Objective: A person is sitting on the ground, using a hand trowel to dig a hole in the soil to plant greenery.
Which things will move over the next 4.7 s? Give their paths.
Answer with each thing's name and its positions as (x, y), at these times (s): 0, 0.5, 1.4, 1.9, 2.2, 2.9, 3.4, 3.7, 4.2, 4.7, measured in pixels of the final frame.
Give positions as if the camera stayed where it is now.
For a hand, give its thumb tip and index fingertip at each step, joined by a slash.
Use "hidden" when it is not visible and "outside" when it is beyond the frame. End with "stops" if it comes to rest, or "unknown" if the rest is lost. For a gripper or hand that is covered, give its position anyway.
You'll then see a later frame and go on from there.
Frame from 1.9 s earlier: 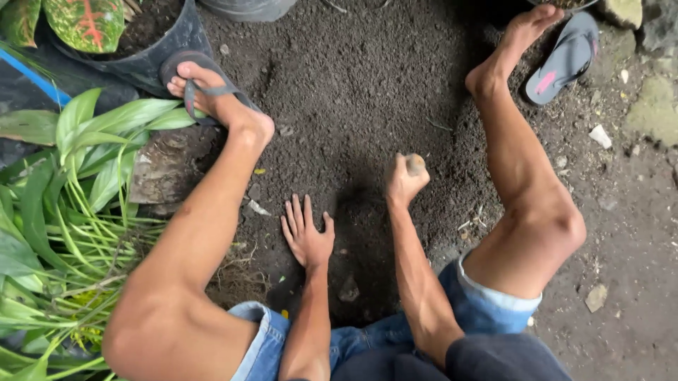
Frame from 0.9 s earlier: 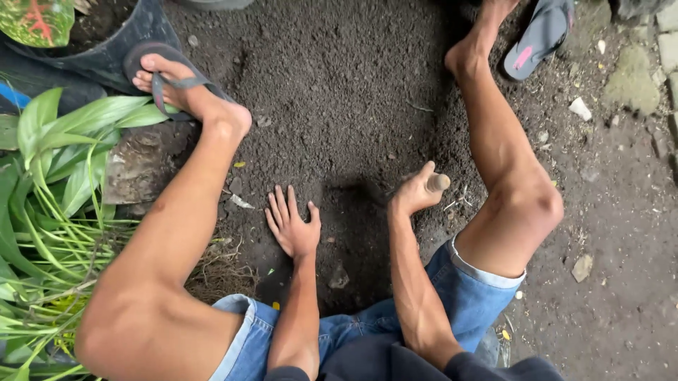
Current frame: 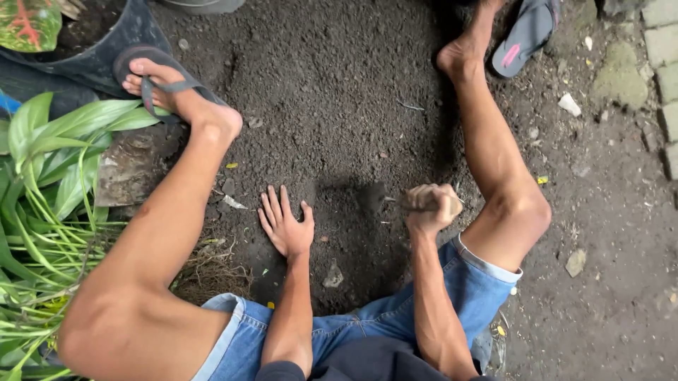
hand trowel with wooden handle: (394, 200) (392, 205) (388, 187) (382, 184) (390, 181) (363, 186) (363, 195) (363, 202) (364, 198) (377, 97)
left hand: (300, 198)/(282, 182) (301, 196)/(283, 180) (303, 200)/(284, 183) (341, 200)/(334, 193) (335, 207)/(331, 203) (327, 207)/(324, 197) (302, 208)/(291, 188) (302, 206)/(292, 186) (302, 207)/(293, 186) (333, 206)/(326, 192)
right hand: (431, 185)/(426, 198) (429, 197)/(420, 210) (445, 179)/(431, 193) (395, 170)/(393, 174) (392, 175)/(388, 183) (375, 198)/(387, 194) (375, 210)/(389, 201) (373, 218)/(385, 208) (379, 208)/(392, 203) (390, 147)/(403, 124)

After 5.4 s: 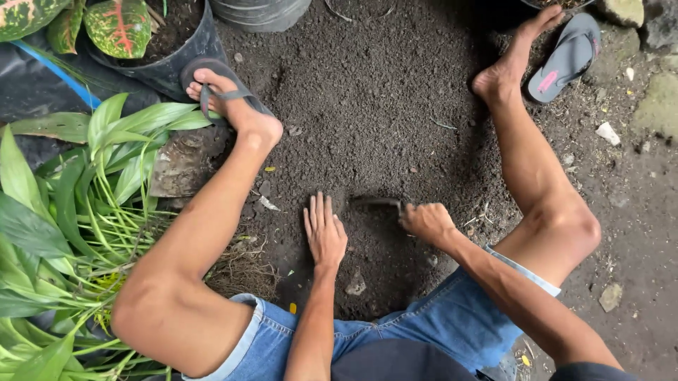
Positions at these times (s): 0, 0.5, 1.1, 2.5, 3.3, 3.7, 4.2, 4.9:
hand trowel with wooden handle: (392, 205) (390, 220) (386, 220) (383, 220) (426, 175) (412, 205) (412, 205) hidden
left hand: (334, 218)/(330, 199) (336, 220)/(326, 200) (335, 219)/(327, 199) (339, 223)/(333, 203) (348, 221)/(337, 205) (321, 232)/(305, 214) outside/(110, 359) (193, 294)/(177, 300)
right hand: (405, 225)/(414, 216) (399, 235)/(410, 226) (399, 228)/(412, 235) (397, 238)/(402, 237) (414, 189)/(424, 189) (336, 228)/(334, 225) (78, 339)/(83, 325) (206, 295)/(188, 274)

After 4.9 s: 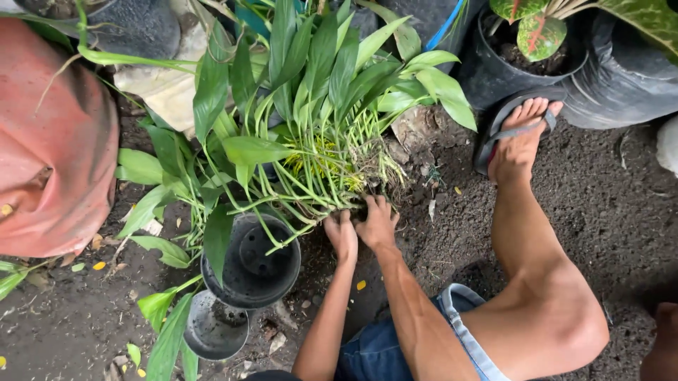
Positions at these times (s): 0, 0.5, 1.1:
small yellow-green plant with roots: (337, 178) (343, 176) (368, 206)
left hand: (352, 210)/(335, 200) (344, 205)/(319, 204) (336, 204)/(313, 203)
right hand: (357, 221)/(363, 198) (361, 202)/(373, 187) (367, 222)/(385, 210)

